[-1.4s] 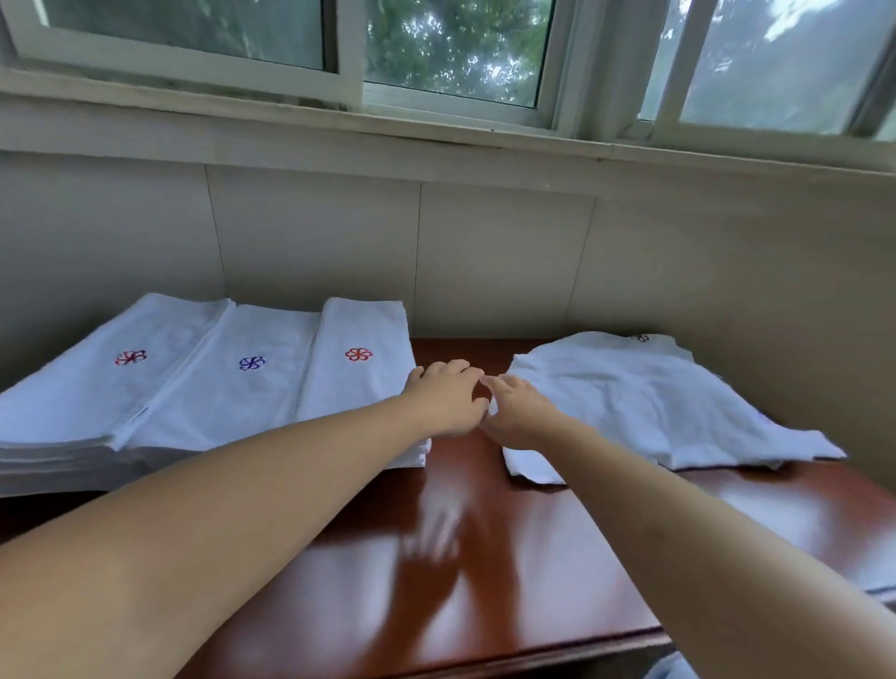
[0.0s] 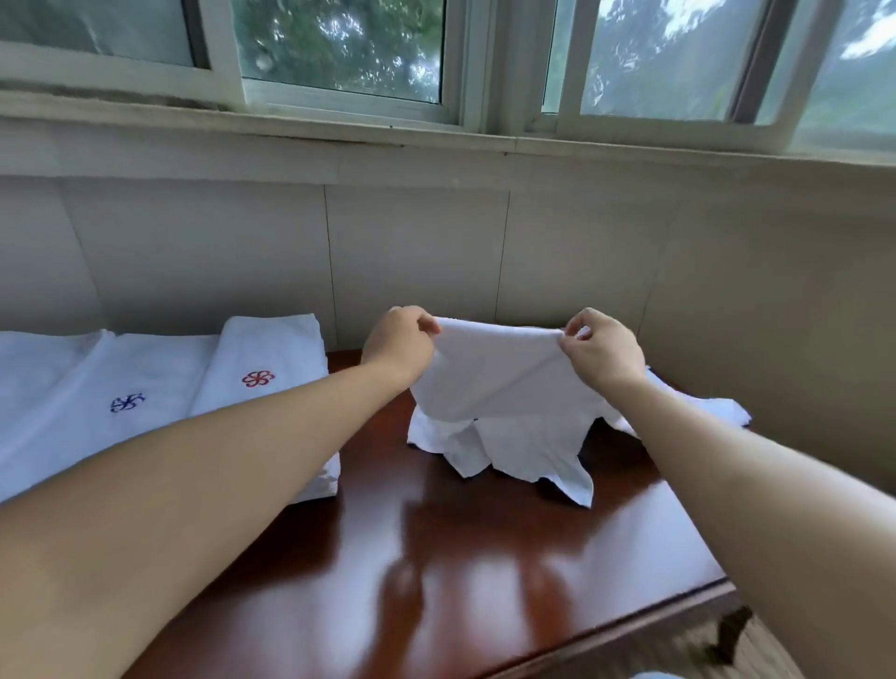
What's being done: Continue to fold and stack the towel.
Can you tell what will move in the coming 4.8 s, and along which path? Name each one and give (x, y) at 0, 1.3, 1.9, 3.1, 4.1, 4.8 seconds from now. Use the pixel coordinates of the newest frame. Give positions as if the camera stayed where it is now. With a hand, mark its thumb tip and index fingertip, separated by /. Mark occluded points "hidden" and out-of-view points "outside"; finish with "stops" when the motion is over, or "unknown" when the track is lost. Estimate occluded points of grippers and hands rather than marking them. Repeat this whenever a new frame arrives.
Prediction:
white towel with blue flower emblem: (501, 371) (280, 542) (291, 538) (184, 481) (202, 434) (219, 420)
left hand: (409, 334)/(437, 333) (201, 520)/(216, 490) (268, 544)/(253, 507) (74, 437)/(88, 454) (73, 417)/(114, 421) (50, 401)/(59, 416)
right hand: (566, 335)/(566, 337) (311, 496)/(299, 461) (321, 449)/(323, 446) (333, 433)/(329, 444) (413, 359)/(403, 356) (411, 373)/(402, 373)

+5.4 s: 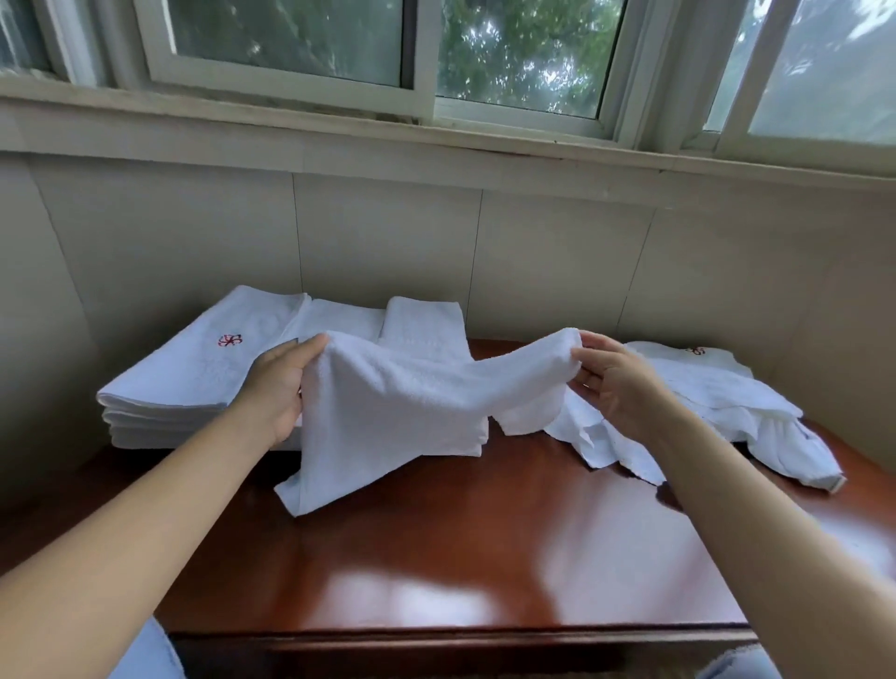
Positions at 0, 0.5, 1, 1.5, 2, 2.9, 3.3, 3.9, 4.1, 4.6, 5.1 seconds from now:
white towel with blue flower emblem: (420, 395) (471, 350) (419, 363) (443, 360) (456, 387) (445, 436) (419, 468) stops
left hand: (328, 337)/(334, 345) (267, 186)/(260, 188) (247, 217)/(242, 212) (260, 248)/(256, 245) (281, 271)/(283, 263) (341, 360)/(329, 303) (333, 521)/(326, 493) (320, 545)/(300, 550) (312, 566)/(284, 550) (314, 545)/(300, 547) (303, 552)/(285, 550)
right hand: (572, 355)/(562, 340) (672, 187)/(668, 160) (626, 242)/(624, 216) (620, 237)/(614, 216) (633, 250)/(627, 244) (564, 357)/(558, 309) (547, 528)/(538, 522) (577, 527)/(585, 538) (574, 528)/(577, 537) (580, 530)/(578, 538) (583, 549)/(593, 556)

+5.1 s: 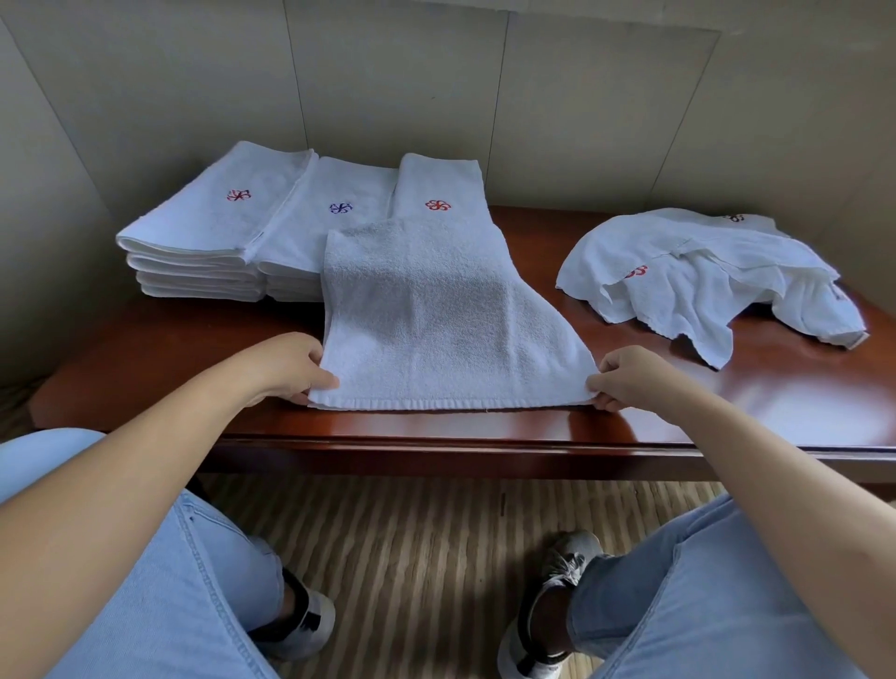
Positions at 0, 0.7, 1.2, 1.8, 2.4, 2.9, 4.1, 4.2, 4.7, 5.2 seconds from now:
white towel with blue flower emblem: (437, 316) (435, 319) (450, 288) (472, 117) (458, 254) (453, 374) (469, 404) (470, 403) (447, 379) (450, 382)
left hand: (332, 381)/(316, 377) (334, 397)/(320, 384) (329, 280)/(342, 256) outside (233, 32)/(234, 53) (284, 393)/(260, 398) (351, 335)/(364, 325) (354, 334)/(363, 328) (326, 326)/(337, 302) (434, 349)/(434, 322)
right hand: (591, 386)/(599, 390) (590, 399)/(610, 392) (618, 291)/(604, 280) outside (711, 65)/(688, 106) (661, 385)/(659, 393) (609, 364)/(607, 364) (609, 366)/(605, 361) (572, 333)/(564, 315) (448, 352)/(447, 329)

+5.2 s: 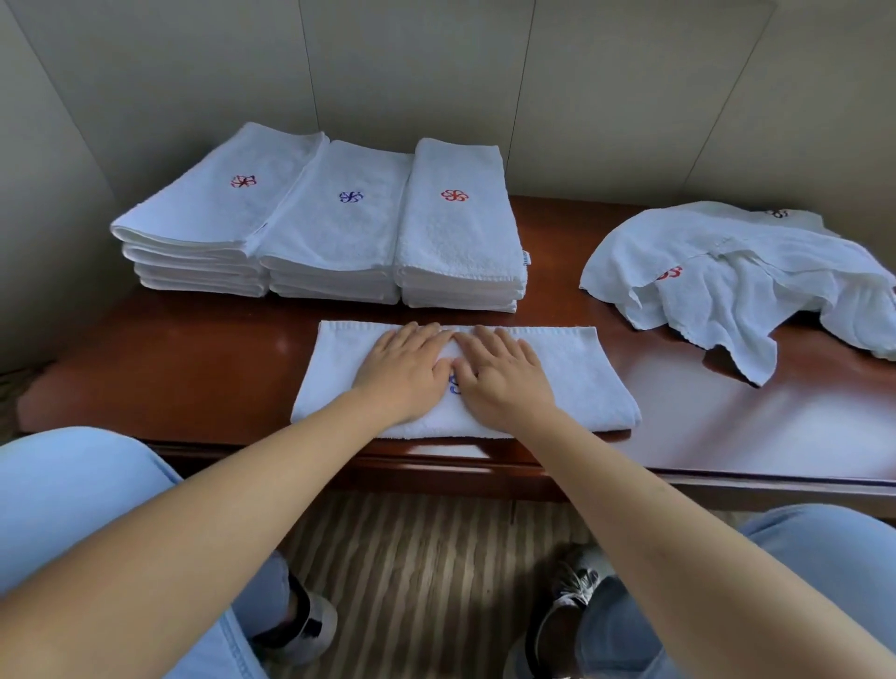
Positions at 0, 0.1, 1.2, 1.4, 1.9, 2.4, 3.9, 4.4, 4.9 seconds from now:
white towel with blue flower emblem: (459, 381) (459, 381) (459, 381) (463, 394) (448, 390) (483, 322) (284, 88) (344, 179) (352, 218)
left hand: (445, 354)/(447, 324) (442, 355)/(442, 323) (558, 354)/(570, 344) (592, 346)/(604, 325) (605, 339)/(589, 339) (549, 190)/(539, 188) outside (303, 69)/(313, 54) (354, 157)/(351, 140)
right hand: (461, 358)/(460, 332) (466, 357)/(467, 329) (605, 383)/(596, 362) (608, 384)/(601, 365) (597, 367)/(608, 372) (634, 282)/(621, 287) outside (397, 94)/(385, 82) (398, 163)/(399, 141)

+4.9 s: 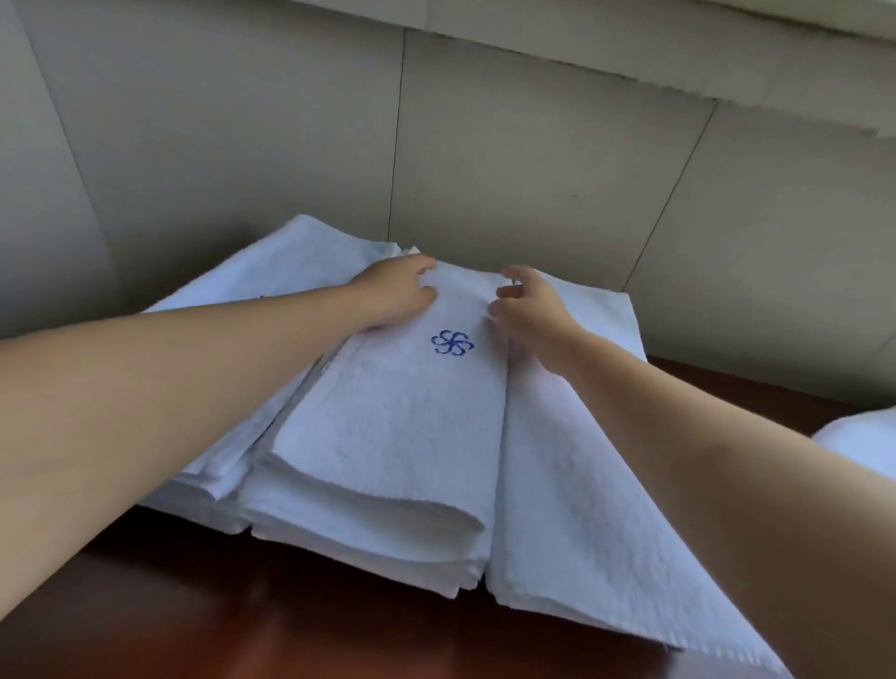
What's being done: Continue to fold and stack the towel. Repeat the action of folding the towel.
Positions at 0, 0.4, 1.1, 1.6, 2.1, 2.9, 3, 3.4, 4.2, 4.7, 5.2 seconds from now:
white towel with red flower emblem: (861, 437) (861, 437) (861, 437) (861, 437) (861, 437) (869, 452) (874, 454) (794, 392) (680, 419) (619, 440) (567, 465)
left hand: (435, 287)/(433, 261) (433, 312)/(439, 287) (444, 493)/(453, 419) (766, 670)/(725, 493) outside (864, 553)/(857, 550) (875, 527)/(867, 532) outside unknown
right hand: (498, 308)/(502, 274) (451, 327)/(453, 312) (463, 475)/(464, 419) (829, 657)/(808, 508) outside outside outside outside outside outside outside

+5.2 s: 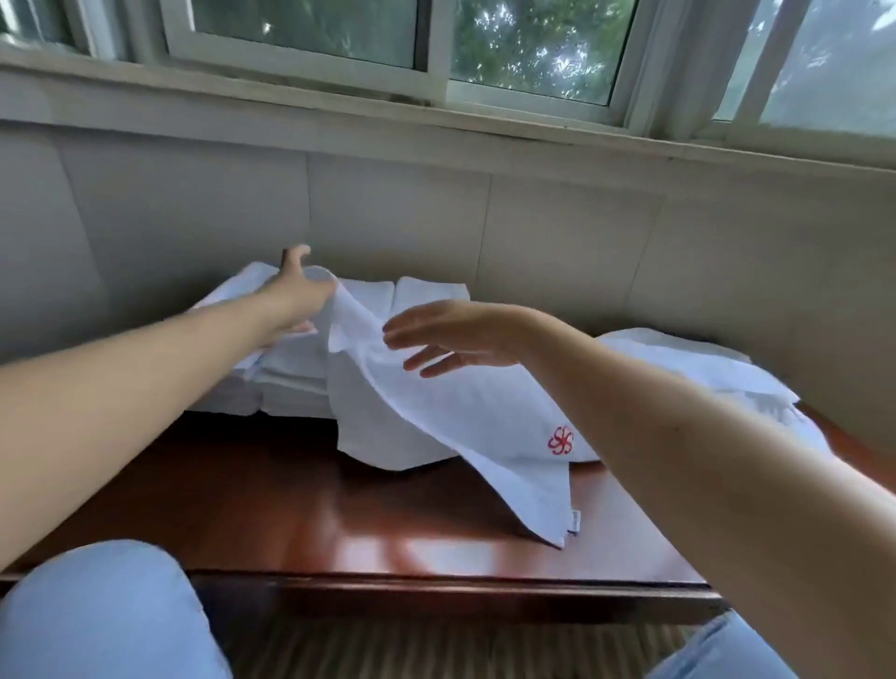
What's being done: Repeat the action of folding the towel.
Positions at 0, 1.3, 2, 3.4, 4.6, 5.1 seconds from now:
white towel with red flower emblem: (448, 399) (434, 433) (432, 403) (439, 424) (428, 366) (435, 318)
left hand: (331, 278)/(306, 248) (336, 365)/(339, 359) (298, 314)/(305, 315) (304, 338)/(315, 331) (269, 163)/(272, 144) (250, 165)/(250, 147)
right hand: (393, 339)/(392, 337) (494, 408)/(491, 416) (531, 332)/(531, 335) (578, 352)/(574, 353) (661, 245)/(634, 241) (652, 208)/(648, 193)

